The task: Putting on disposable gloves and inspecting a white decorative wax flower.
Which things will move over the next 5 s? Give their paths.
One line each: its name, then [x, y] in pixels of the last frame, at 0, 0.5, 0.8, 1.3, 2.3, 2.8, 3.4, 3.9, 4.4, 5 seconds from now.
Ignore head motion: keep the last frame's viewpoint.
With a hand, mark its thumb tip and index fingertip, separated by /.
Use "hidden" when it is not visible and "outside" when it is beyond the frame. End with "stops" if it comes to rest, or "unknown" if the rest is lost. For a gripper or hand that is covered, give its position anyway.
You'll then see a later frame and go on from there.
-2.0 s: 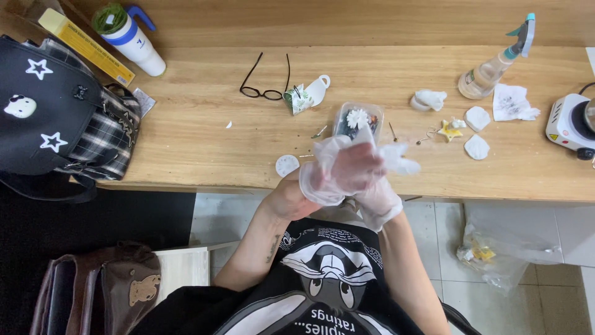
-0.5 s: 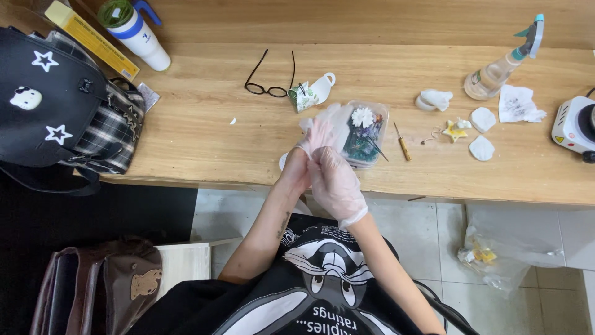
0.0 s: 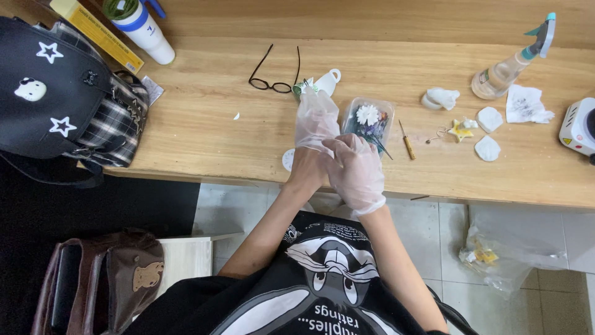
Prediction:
translucent disposable glove: [356, 173] [338, 188] [335, 184] [339, 184] [320, 204] [339, 197] [369, 175] [389, 185] [408, 176] [379, 134]
left hand: [337, 146]/[336, 130] [342, 134]/[344, 121] [332, 113]/[348, 110] [318, 114]/[345, 107] [272, 90]/[308, 78] [296, 82]/[351, 68] [278, 101]/[303, 75] [331, 131]/[337, 120] [379, 175]/[357, 134] [369, 123]/[370, 131]
right hand: [326, 157]/[328, 142] [312, 167]/[316, 165] [314, 169]/[315, 157] [316, 168]/[321, 168] [291, 202]/[295, 199] [303, 160]/[289, 153] [409, 133]/[344, 114] [444, 145]/[368, 123] [470, 140]/[387, 111] [368, 115]/[363, 103]

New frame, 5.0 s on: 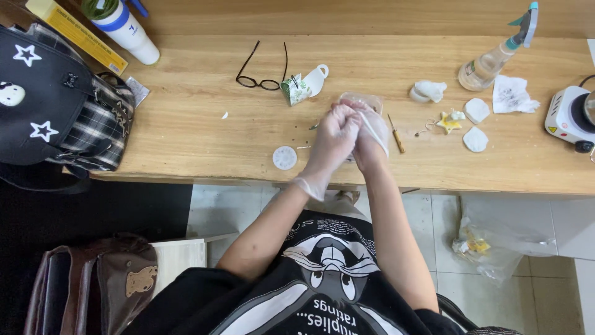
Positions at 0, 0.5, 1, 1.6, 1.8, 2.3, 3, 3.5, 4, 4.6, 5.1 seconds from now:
translucent disposable glove: [368, 128] [319, 132] [280, 112] [346, 148] [346, 160] [349, 170] [356, 196] [299, 152] [369, 159] [361, 154] [325, 117]
left hand: [358, 117]/[359, 126] [310, 104]/[312, 111] [274, 78]/[282, 87] [336, 134]/[336, 120] [347, 146]/[338, 139] unknown
right hand: [356, 109]/[351, 98] [329, 152]/[324, 127] [420, 143]/[409, 157] [370, 137]/[369, 140] [373, 143]/[380, 138] unknown

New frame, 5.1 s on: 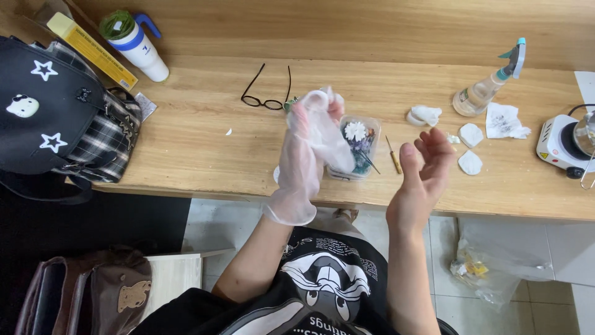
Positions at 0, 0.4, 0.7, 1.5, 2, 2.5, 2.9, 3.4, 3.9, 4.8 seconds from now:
translucent disposable glove: [327, 135] [372, 172] [368, 159] [346, 170] [358, 175] [371, 155] [345, 164] [348, 167] [348, 162] [336, 201]
left hand: [295, 104]/[323, 112] [356, 157]/[376, 121] [362, 149]/[355, 122] [339, 164]/[345, 155] [351, 153]/[337, 148] [366, 149]/[365, 137] [351, 150]/[347, 148] [349, 171]/[349, 167] [362, 172]/[368, 160] [347, 176]/[347, 169]
right hand: [397, 151]/[421, 131] [376, 151]/[365, 157] [375, 161]/[366, 158] [362, 181]/[360, 174] [392, 170]/[379, 175] [391, 141]/[385, 134] [355, 165]/[350, 161] [352, 183]/[353, 181] [343, 184]/[344, 167] [353, 221]/[353, 217]

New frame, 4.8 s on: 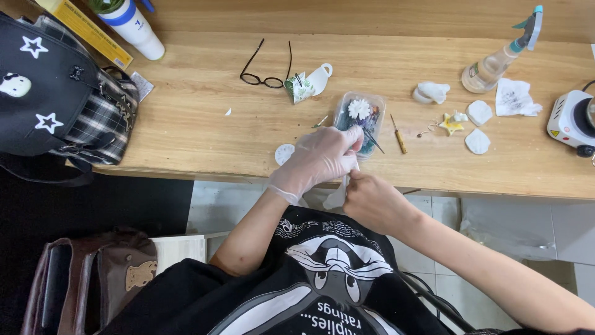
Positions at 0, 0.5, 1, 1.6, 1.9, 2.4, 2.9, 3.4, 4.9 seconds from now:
translucent disposable glove: [342, 184] [335, 133] [322, 141] [374, 151] [379, 147] [371, 142] [374, 141] [371, 128] [394, 141]
left hand: [354, 159]/[354, 151] [380, 159]/[391, 145] [395, 174]/[400, 163] [333, 125]/[335, 144] [329, 123]/[321, 129] [379, 168]/[372, 164] [379, 176]/[373, 171] [384, 171]/[373, 169] [428, 204]/[421, 204]
right hand: [359, 205]/[359, 201] [335, 167]/[333, 138] [357, 138]/[332, 126] [405, 142]/[369, 134] [422, 141]/[379, 124] [403, 134]/[369, 122] [407, 131]/[362, 122] [405, 121]/[375, 108] [404, 100]/[372, 99]

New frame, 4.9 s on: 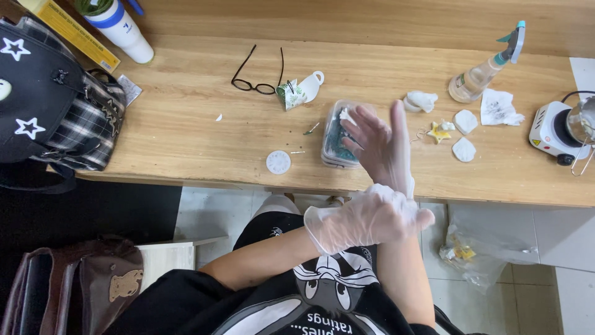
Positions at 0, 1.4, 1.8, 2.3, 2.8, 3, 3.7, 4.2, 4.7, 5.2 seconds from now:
small round white mold: [278, 162] [278, 162] [278, 162] [278, 162] [284, 158] [279, 159] [265, 140] stops
clear plastic box with wax flowers: [344, 134] [344, 134] [344, 134] [344, 134] [344, 134] [344, 134] [344, 134] [344, 134] [344, 134] [347, 115]
small metal blade: [310, 130] [310, 130] [310, 130] [310, 130] [310, 130] [310, 130] [310, 130] [305, 131] [341, 127] [367, 98]
translucent disposable glove: [383, 149] [441, 169] [385, 169] [400, 180] [397, 183] [392, 185] [384, 175] [389, 182] [369, 152] [394, 114]
left hand: [416, 212]/[410, 211] [384, 184]/[384, 190] [337, 144]/[335, 146] [328, 142]/[326, 142] [290, 153]/[284, 151] [282, 163]/[273, 147] [297, 137]/[294, 125] [305, 135]/[303, 133] [337, 129]/[339, 124] [351, 134]/[338, 96]
right hand: [393, 110]/[362, 107] [464, 127]/[438, 117] [366, 151]/[378, 138] [390, 158]/[393, 155] [386, 157]/[385, 158] [378, 161]/[379, 160] [366, 155]/[376, 145] [375, 160]/[380, 155] [345, 135]/[346, 125] [373, 101]/[373, 100]

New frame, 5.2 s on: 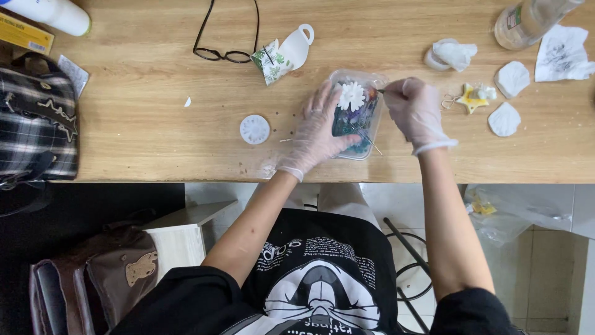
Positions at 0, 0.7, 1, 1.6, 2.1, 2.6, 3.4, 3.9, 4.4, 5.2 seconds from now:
small metal blade: [379, 90] hidden hidden hidden hidden [371, 99] [277, 115] stops
thin dark stick: [375, 146] [375, 146] [375, 146] [375, 146] [375, 146] [375, 146] [362, 128] [355, 144] [365, 131] [370, 122]
translucent disposable glove: [416, 114] [403, 95] [408, 95] [407, 95] [405, 99] [407, 112] [386, 156] [380, 175] [389, 153] [390, 144]
left hand: [357, 141]/[338, 89] [364, 151]/[341, 87] [364, 150]/[341, 85] [365, 150]/[342, 85] [364, 150]/[342, 85] [363, 145]/[355, 94] [275, 125]/[268, 112] [347, 140]/[349, 147] [351, 142]/[332, 92] [359, 148]/[327, 86]
right hand: [387, 95]/[388, 91] [374, 90]/[377, 91] [374, 89]/[379, 88] [374, 90]/[378, 87] [375, 89]/[374, 88] [376, 99]/[380, 102] [364, 132]/[362, 128] [356, 149]/[357, 139] [368, 127]/[368, 133] [375, 121]/[379, 126]

